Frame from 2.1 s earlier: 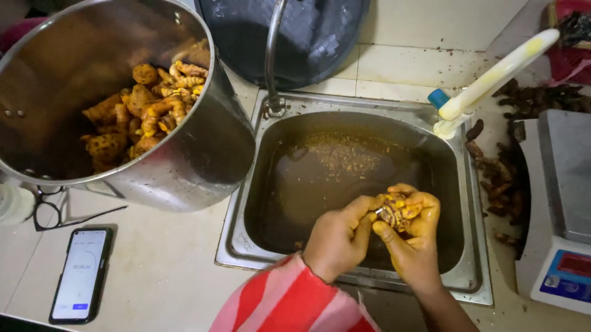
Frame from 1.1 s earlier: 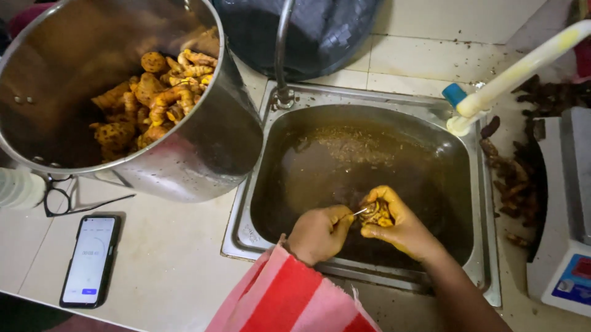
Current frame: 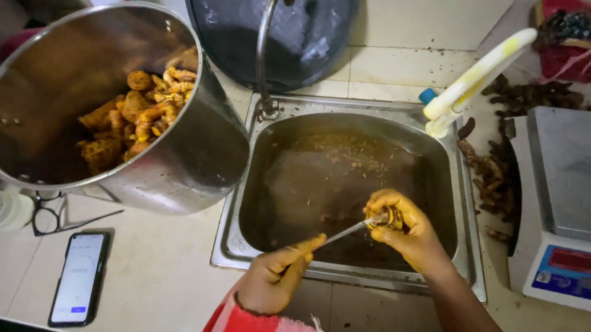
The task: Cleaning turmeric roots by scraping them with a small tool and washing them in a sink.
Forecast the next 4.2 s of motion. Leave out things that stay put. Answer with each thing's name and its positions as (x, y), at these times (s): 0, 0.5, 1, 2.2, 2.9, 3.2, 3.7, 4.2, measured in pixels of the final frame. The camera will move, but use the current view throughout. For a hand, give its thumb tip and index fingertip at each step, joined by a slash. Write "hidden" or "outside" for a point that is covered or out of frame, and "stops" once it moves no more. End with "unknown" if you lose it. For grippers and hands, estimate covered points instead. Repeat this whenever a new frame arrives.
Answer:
knobby turmeric root: (387, 219) (394, 223) (369, 236) (380, 230) (385, 237) (391, 241) (392, 236) (385, 227)
small metal spoon: (349, 231) (350, 237) (347, 240) (352, 241) (357, 247) (364, 245) (365, 241) (360, 236)
left hand: (310, 258)/(324, 246) (300, 267)/(321, 247) (335, 247)/(343, 249) (344, 247)/(348, 242) (350, 256)/(361, 216) (359, 256)/(372, 226) (355, 248)/(365, 219) (334, 254)/(359, 229)
right hand: (373, 232)/(375, 211) (372, 240)/(387, 215) (348, 248)/(353, 219) (362, 246)/(370, 214) (364, 250)/(374, 221) (368, 246)/(383, 228) (367, 242)/(385, 222) (370, 249)/(376, 212)

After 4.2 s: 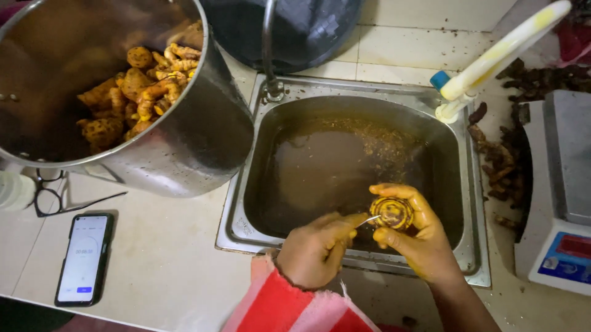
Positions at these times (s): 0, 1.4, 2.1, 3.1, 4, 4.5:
knobby turmeric root: (392, 213) (408, 225) (413, 227) (363, 199) (381, 206) (376, 209)
small metal spoon: (366, 221) (384, 243) (387, 238) (323, 189) (354, 214) (359, 221)
left hand: (339, 239)/(365, 215) (357, 260)/(377, 232) (352, 261)/(380, 228) (316, 203)/(310, 207) (345, 226)/(351, 224) (345, 229)/(355, 225)
right hand: (376, 234)/(382, 197) (382, 251)/(401, 215) (385, 247)/(411, 218) (355, 208)/(354, 196) (369, 228)/(372, 179) (362, 224)/(364, 190)

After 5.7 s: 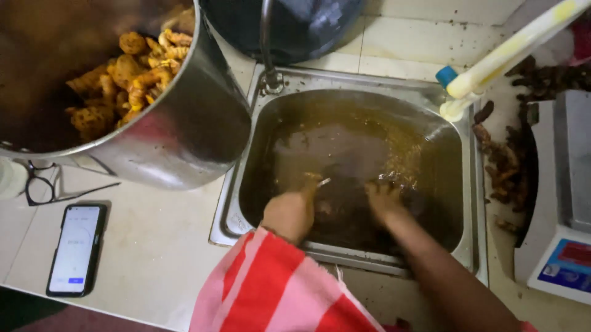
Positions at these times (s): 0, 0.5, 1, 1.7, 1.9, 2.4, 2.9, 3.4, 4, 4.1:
knobby turmeric root: (372, 199) (359, 196) (365, 201) (370, 200) (373, 197) (372, 199) (356, 211) (372, 195) (383, 198) (381, 199)
small metal spoon: (321, 184) (344, 206) hidden hidden hidden hidden (323, 196) (355, 209) (363, 199) (365, 197)
left hand: (310, 200)/(316, 190) (334, 218)/(340, 212) (337, 228)/(349, 220) (340, 225)/(356, 212) (341, 220)/(354, 209) (341, 218)/(357, 206) (314, 210)/(316, 204) (339, 221)/(353, 207) (348, 221)/(363, 203) (353, 216)/(359, 210)
right hand: (368, 198)/(369, 187) (358, 214)/(351, 174) (354, 219)/(356, 190) (352, 217)/(359, 193) (353, 210)/(361, 195) (352, 210)/(360, 198) (348, 221)/(342, 203) (364, 216)/(371, 182) (362, 207)/(384, 188) (358, 209)/(383, 192)

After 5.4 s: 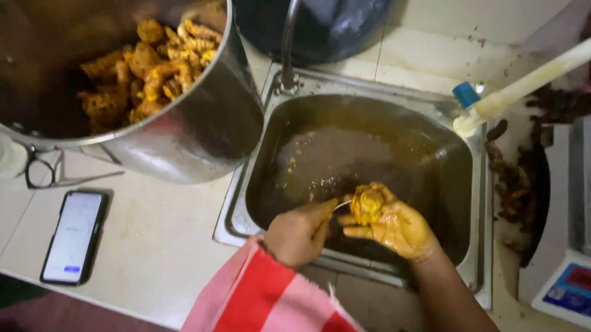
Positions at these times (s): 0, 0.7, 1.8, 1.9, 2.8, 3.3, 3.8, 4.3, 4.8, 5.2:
knobby turmeric root: (368, 204) (368, 210) (382, 207) (383, 203) (361, 203) (356, 200) (381, 205) (386, 205) (382, 198) (375, 208)
small metal spoon: (341, 205) (357, 212) (365, 207) (366, 208) (343, 194) (329, 199) (365, 220) (366, 207) (367, 206) (365, 217)
left hand: (331, 221)/(339, 207) (340, 224)/(357, 210) (354, 223)/(363, 213) (358, 220)/(369, 212) (328, 214)/(341, 193) (315, 223)/(323, 208) (352, 233)/(353, 245) (356, 228)/(363, 228) (351, 220)/(363, 217) (352, 225)/(365, 222)
right hand: (382, 211)/(370, 189) (356, 235)/(370, 198) (360, 214)/(383, 199) (361, 214)/(386, 197) (350, 214)/(353, 193) (360, 205)/(355, 184) (372, 222)/(378, 189) (362, 213)/(385, 192) (363, 215)/(382, 185) (365, 228)/(372, 188)

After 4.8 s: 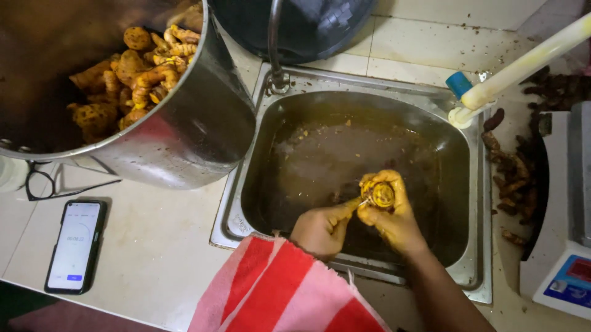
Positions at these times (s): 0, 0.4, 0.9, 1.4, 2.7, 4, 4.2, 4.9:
knobby turmeric root: (379, 195) (372, 205) (382, 198) (356, 209) (362, 199) (358, 206) (368, 192) (361, 201)
small metal spoon: (363, 203) (362, 214) (372, 204) (326, 192) (354, 206) (327, 199) (337, 203) (344, 210)
left hand: (348, 218)/(359, 214) (349, 223)/(362, 219) (354, 219)/(369, 208) (314, 213)/(323, 194) (341, 218)/(349, 212) (319, 206)/(318, 209) (327, 217)/(330, 214) (341, 216)/(348, 201)
right hand: (361, 212)/(378, 181) (363, 225)/(368, 185) (362, 212)/(378, 189) (354, 215)/(355, 206) (346, 212)/(351, 180) (348, 224)/(349, 201) (349, 210)/(370, 181) (350, 209)/(350, 191)

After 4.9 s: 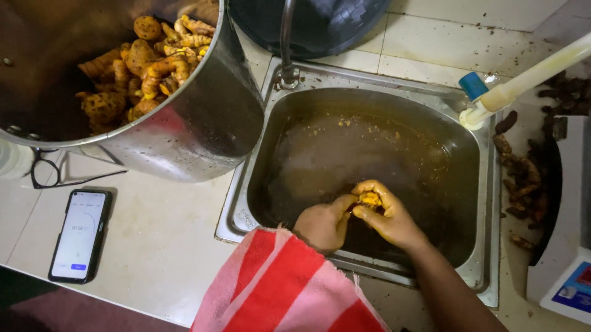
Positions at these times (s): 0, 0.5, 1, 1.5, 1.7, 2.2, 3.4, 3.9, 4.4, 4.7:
knobby turmeric root: (368, 200) (380, 195) (381, 204) (365, 218) (369, 201) (369, 199) (372, 190) (364, 198) (369, 196) (367, 204)
small metal spoon: (351, 208) (367, 199) (349, 193) (334, 187) (341, 197) (354, 216) (349, 190) (341, 196) (355, 203) (358, 203)
left hand: (348, 215)/(355, 200) (358, 211)/(368, 195) (353, 214)/(362, 204) (327, 202)/(328, 191) (334, 208)/(338, 195) (353, 221)/(356, 196) (343, 200)/(344, 182) (333, 209)/(330, 202) (345, 215)/(355, 206) (350, 212)/(362, 206)
right hand: (357, 208)/(358, 190) (362, 204)/(372, 184) (356, 208)/(369, 203) (352, 230)/(361, 218) (362, 204)/(365, 186) (355, 215)/(358, 182) (354, 202)/(367, 177) (350, 220)/(359, 189) (366, 202)/(369, 177) (357, 226)/(358, 179)

